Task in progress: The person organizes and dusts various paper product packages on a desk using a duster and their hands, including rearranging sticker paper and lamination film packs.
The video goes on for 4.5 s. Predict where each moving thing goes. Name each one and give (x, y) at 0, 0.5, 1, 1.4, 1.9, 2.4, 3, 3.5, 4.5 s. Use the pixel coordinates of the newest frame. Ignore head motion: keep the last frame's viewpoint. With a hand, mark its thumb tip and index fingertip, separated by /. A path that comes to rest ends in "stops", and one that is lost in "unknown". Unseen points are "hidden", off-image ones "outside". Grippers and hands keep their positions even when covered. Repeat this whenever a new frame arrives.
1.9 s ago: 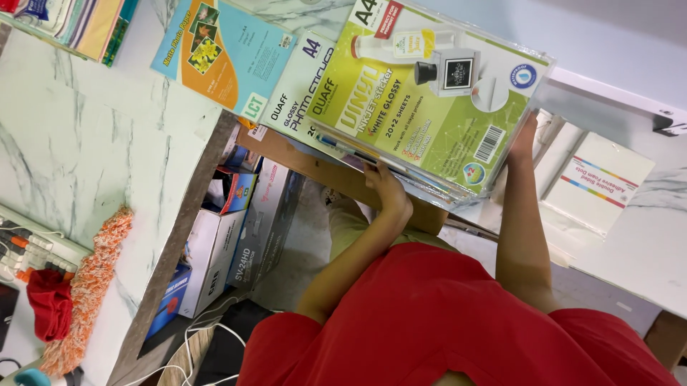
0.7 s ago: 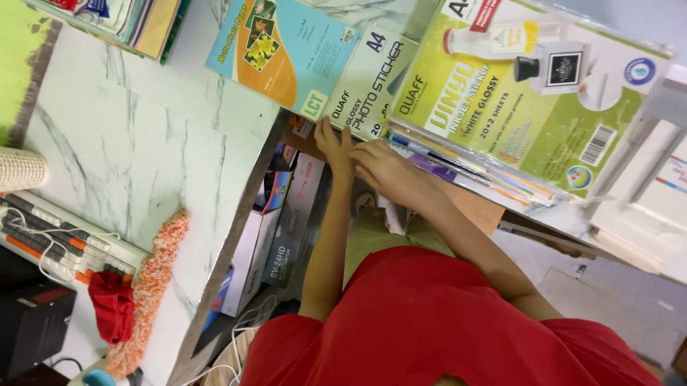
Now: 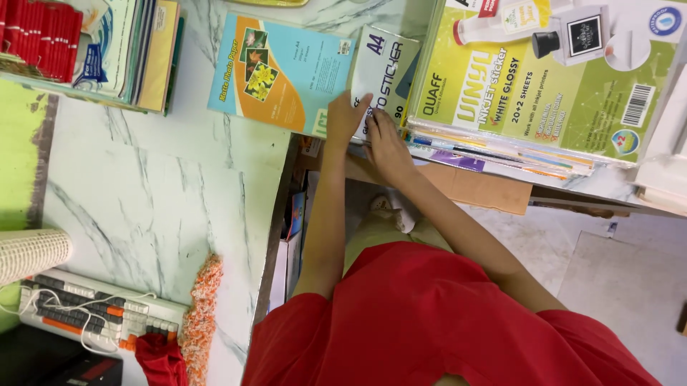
photo sticker pack with lighthouse picture (20 sheets): (384, 80) (375, 85) (370, 83) (368, 82) (370, 76) (367, 65) (368, 61) (366, 58) (341, 56)
left hand: (368, 97)/(356, 100) (361, 125)/(361, 119) (354, 126)/(359, 122) (341, 115)/(350, 116) (348, 111)/(353, 110) (338, 99)/(351, 111) (338, 94)/(345, 103) (333, 89)/(342, 97) (303, 81)/(312, 83)
right hand: (369, 147)/(370, 117) (371, 136)/(371, 106) (367, 139)/(375, 106) (375, 141)/(376, 101) (369, 141)/(383, 103) (366, 147)/(379, 100) (370, 147)/(379, 102) (371, 148)/(379, 104) (365, 144)/(356, 102)

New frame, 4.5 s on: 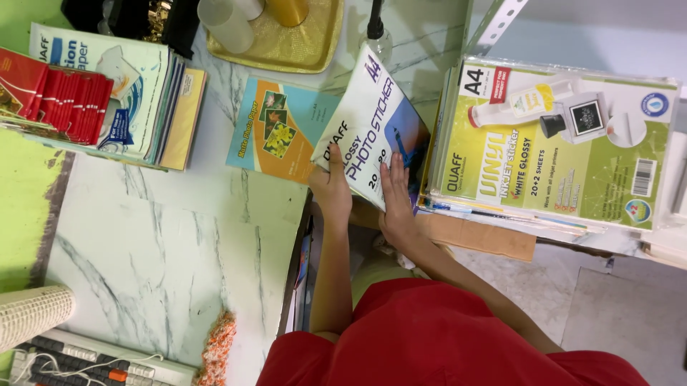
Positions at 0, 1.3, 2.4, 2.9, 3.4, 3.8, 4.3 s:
photo sticker pack with lighthouse picture (20 sheets): (374, 131) (300, 119) (309, 128) (484, 121) (485, 110) (493, 123) (495, 135)
blue and orange LCT matte photo paper pack: (286, 131) (286, 131) hidden (388, 118) (421, 114) (433, 136) hidden
left hand: (333, 148)/(338, 147) (282, 175)/(287, 171) (253, 189)/(258, 172) (396, 167)/(380, 151) (438, 167)/(415, 150) (422, 198)/(403, 179) (302, 303)/(291, 291)
right hand: (389, 200)/(382, 164) (304, 112)/(304, 88) (352, 161)/(350, 141) (590, 160)/(597, 132) (609, 150)/(643, 119) (595, 188)/(640, 152) (358, 315)/(331, 301)

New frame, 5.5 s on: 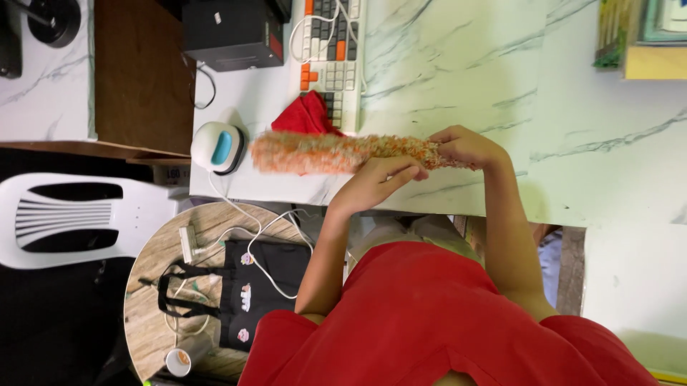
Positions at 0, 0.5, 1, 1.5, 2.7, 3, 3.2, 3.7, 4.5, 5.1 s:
orange and white fluffy duster: (360, 152) (548, 68) (633, 86) (610, 112) (610, 112) (610, 112) (610, 112) (610, 112) (605, 100) outside
left hand: (415, 171)/(420, 176) (522, 109)/(525, 110) outside outside outside outside outside outside outside outside
right hand: (443, 155)/(428, 158) (597, 149)/(588, 131) (666, 162)/(674, 145) outside outside outside outside outside (652, 120)/(670, 97) outside

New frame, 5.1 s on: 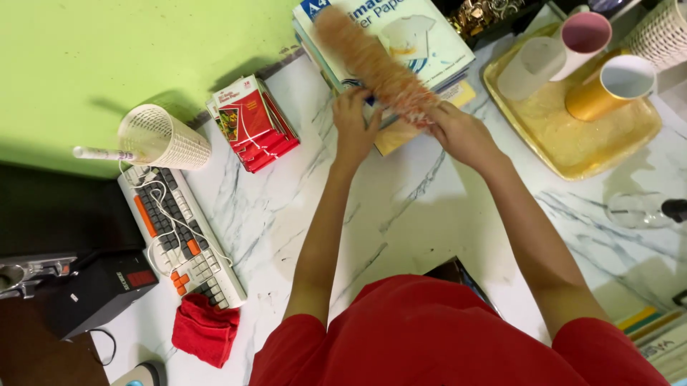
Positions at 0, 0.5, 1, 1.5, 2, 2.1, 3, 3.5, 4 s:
orange and white fluffy duster: (381, 71) (348, 75) (490, 39) (515, 56) (341, 88) (382, 53) (350, 57) (497, 86) (497, 86)
white and blue sublimation transfer paper pack: (389, 38) (389, 38) (389, 38) (335, 44) (307, 69) (302, 81) (282, 107) (366, 74) (594, 194)
photo sticker pack with tropical hut picture (50 sheets): hidden hidden hidden (381, 48) (439, 53) stops
left hand: (377, 109)/(362, 90) (358, 93)/(332, 76) (405, 104)/(395, 72) (329, 70)/(344, 67) (316, 122)/(303, 106) (316, 130)/(304, 114) (290, 131)/(283, 113) (403, 130)/(423, 100) (553, 277)/(584, 240)
right hand: (442, 121)/(438, 99) (414, 110)/(407, 93) (505, 74)/(513, 47) (520, 78)/(532, 48) (419, 124)/(408, 107) (423, 106)/(417, 87) (421, 100)/(413, 83) (436, 163)/(444, 86) (633, 242)/(639, 225)

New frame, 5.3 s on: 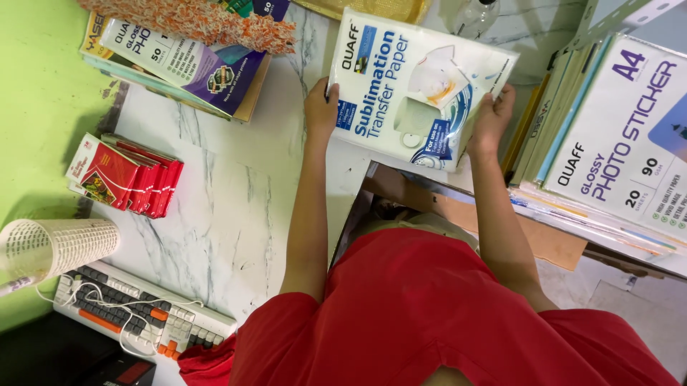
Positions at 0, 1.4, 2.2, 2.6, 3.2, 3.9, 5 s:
orange and white fluffy duster: (193, 16) (193, 16) (198, 27) (180, 90) (259, 29) (187, 79) hidden
white and blue sublimation transfer paper pack: (416, 91) (416, 120) stops
photo sticker pack with tropical hut picture (50 sheets): (193, 45) (193, 45) (193, 45) (193, 45) (156, 75) (166, 116) (167, 66)
left hand: (337, 86)/(331, 78) (321, 111)/(315, 104) (147, 125)/(119, 118) (143, 126)/(122, 117) (166, 102)/(151, 83) (160, 173)/(162, 160) (191, 147)/(149, 121)
right hand: (488, 94)/(493, 83) (316, 93)/(311, 63) (217, 62)/(193, 40) (264, 114)/(239, 93) (279, 71)/(260, 33) (236, 101)/(218, 76) (212, 159)/(203, 130)

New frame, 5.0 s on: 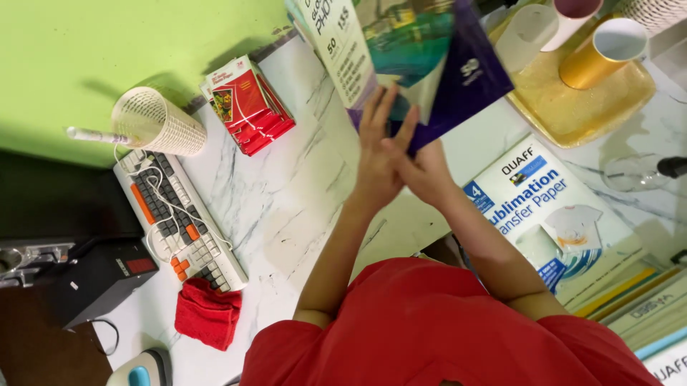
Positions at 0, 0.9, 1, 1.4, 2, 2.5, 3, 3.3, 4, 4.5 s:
orange and white fluffy duster: hidden (482, 33) (482, 33) (482, 33) (482, 33) (370, 38) (371, 42) (482, 22) (522, 39) (319, 79)
photo sticker pack with tropical hut picture (50 sheets): (406, 54) (567, 216) (564, 219) (564, 211) (555, 214) stops
orange Yasen lamination film pack: (396, 20) (396, 20) (396, 20) (396, 20) (396, 20) (396, 20) (396, 20) (396, 20) (370, 18) (348, 33)
left hand: (405, 140)/(410, 105) (495, 164)/(503, 159) (494, 167)/(500, 164) (497, 170)/(496, 164) (474, 141)/(476, 132) (378, 99)/(372, 80) (371, 77)/(361, 59) (402, 71)/(385, 47) (371, 53)/(367, 44) (294, 103)/(296, 84)
right hand: (392, 153)/(396, 122) (615, 263)/(682, 256) (593, 268)/(645, 256) (553, 264)/(580, 250) (501, 178)/(519, 146) (402, 94)/(403, 64) (431, 103)/(431, 76) (485, 80)/(488, 61) (517, 62)/(509, 54) (426, 145)/(427, 129)

